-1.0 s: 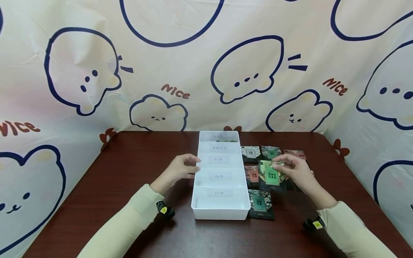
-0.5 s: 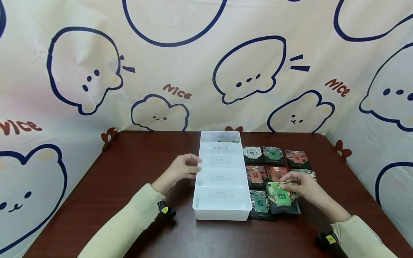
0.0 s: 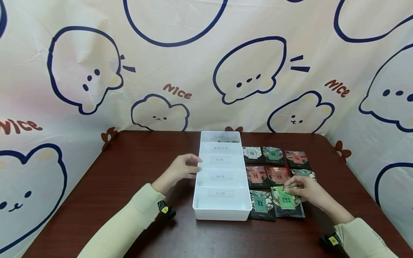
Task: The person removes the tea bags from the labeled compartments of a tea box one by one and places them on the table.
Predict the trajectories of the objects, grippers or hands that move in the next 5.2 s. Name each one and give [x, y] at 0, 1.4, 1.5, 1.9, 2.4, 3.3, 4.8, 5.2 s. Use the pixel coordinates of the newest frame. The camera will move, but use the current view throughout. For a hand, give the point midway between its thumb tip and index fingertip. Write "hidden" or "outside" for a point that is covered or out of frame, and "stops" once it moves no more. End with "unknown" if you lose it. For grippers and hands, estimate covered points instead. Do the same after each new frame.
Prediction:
right hand: [280, 188] [280, 193] [280, 193] [280, 186] [260, 142] [228, 128] [228, 138] [230, 128]

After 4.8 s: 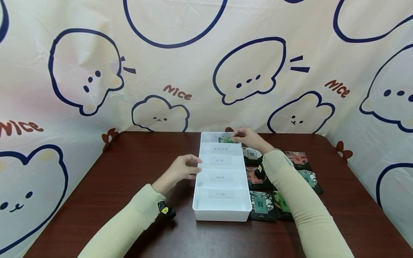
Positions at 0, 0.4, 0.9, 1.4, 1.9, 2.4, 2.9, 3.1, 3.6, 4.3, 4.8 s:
green tea bag: [228, 140] [230, 136] [240, 121] [251, 134] [273, 160] [296, 181] [312, 199] [318, 203] [323, 208] stops
right hand: [228, 139] [230, 129] [243, 110] [253, 121] [272, 147] [293, 168] [307, 184] [313, 188] [316, 194] stops

